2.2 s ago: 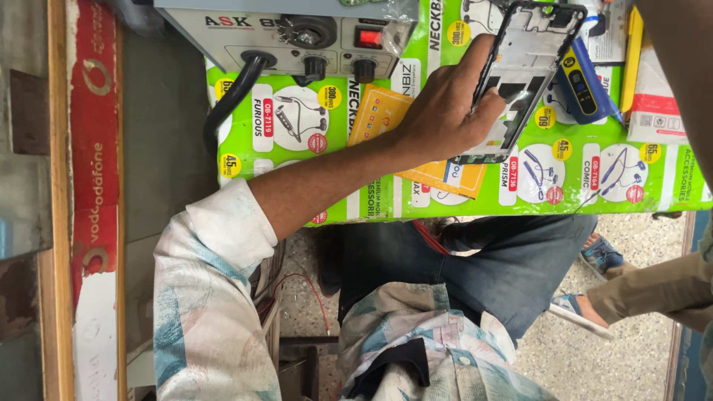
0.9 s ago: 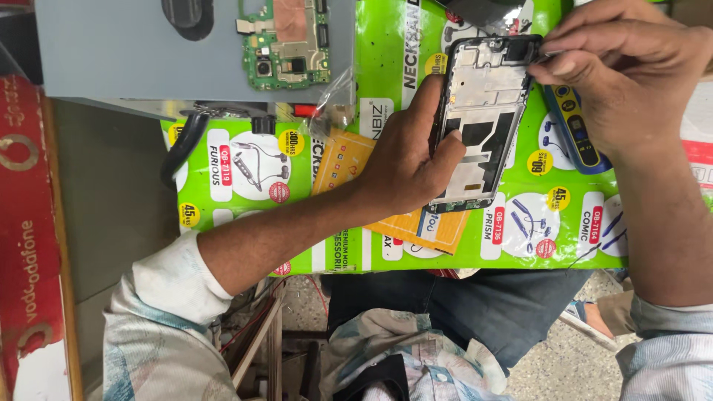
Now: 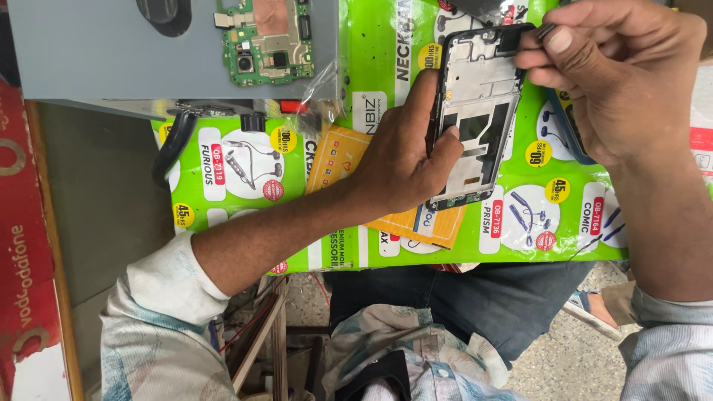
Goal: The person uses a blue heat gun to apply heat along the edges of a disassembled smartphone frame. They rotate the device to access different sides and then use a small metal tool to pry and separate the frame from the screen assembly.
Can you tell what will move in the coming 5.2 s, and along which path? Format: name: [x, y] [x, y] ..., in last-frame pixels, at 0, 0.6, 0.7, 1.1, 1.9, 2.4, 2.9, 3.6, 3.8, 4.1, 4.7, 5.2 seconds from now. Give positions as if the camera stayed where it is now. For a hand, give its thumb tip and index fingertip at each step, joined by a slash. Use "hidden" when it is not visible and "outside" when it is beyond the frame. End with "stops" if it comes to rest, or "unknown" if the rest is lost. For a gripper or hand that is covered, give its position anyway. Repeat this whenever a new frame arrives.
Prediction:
disassembled smartphone frame: [479, 116] [477, 116] [478, 112] [489, 124] [491, 124] [492, 126] [487, 127] [456, 148] [455, 152] [455, 151] [457, 145] [462, 146]
small silver and black phone component: [545, 35] [556, 22] [551, 27] [511, 76] hidden hidden hidden hidden hidden hidden hidden hidden
left hand: [454, 132]/[450, 78] [461, 140]/[449, 87] [466, 146]/[450, 82] [480, 171]/[452, 88] [481, 176]/[453, 102] [482, 182]/[457, 115] [481, 175]/[459, 111] [440, 140]/[445, 80] [443, 144]/[444, 79] [443, 145]/[449, 86] [440, 148]/[444, 87] [439, 163]/[441, 105]
right hand: [556, 26]/[554, 21] [563, 29]/[566, 23] [555, 37]/[566, 25] [512, 90]/[534, 66] [514, 104]/[534, 88] [517, 111]/[537, 99] [504, 107]/[541, 89] [535, 74]/[535, 67] [526, 92]/[514, 86] [517, 93]/[496, 85] [509, 89]/[508, 78] [502, 100]/[517, 82]

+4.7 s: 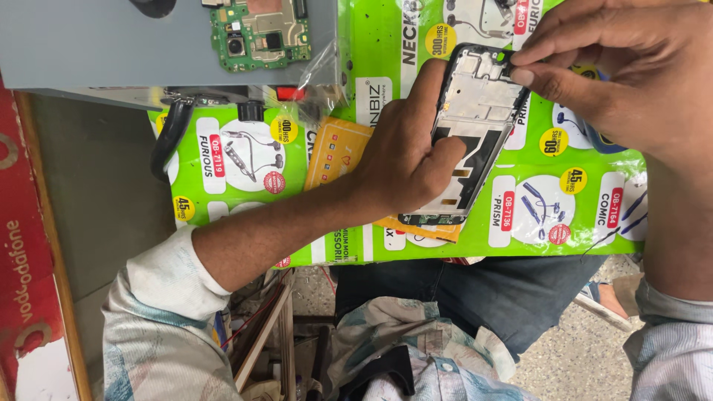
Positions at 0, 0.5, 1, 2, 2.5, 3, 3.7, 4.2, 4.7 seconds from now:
disassembled smartphone frame: [468, 134] [474, 135] [493, 134] [496, 144] [479, 121] [491, 122] [508, 129] [513, 136] [518, 143]
small silver and black phone component: hidden hidden hidden hidden hidden [555, 85] [551, 102] hidden hidden
left hand: [449, 137]/[455, 70] [448, 154]/[451, 91] [457, 163]/[465, 110] [457, 170]/[465, 121] [441, 156]/[442, 87] [447, 159]/[449, 92] [455, 177]/[466, 113] [468, 185]/[476, 128] [466, 184]/[482, 133]
right hand: [527, 72]/[526, 59] [520, 84]/[536, 63] [531, 97]/[571, 59] [539, 121]/[565, 88] [556, 96]/[591, 62] [570, 98]/[593, 79] [570, 107]/[580, 109] [574, 117]/[593, 108] [568, 123]/[585, 108]

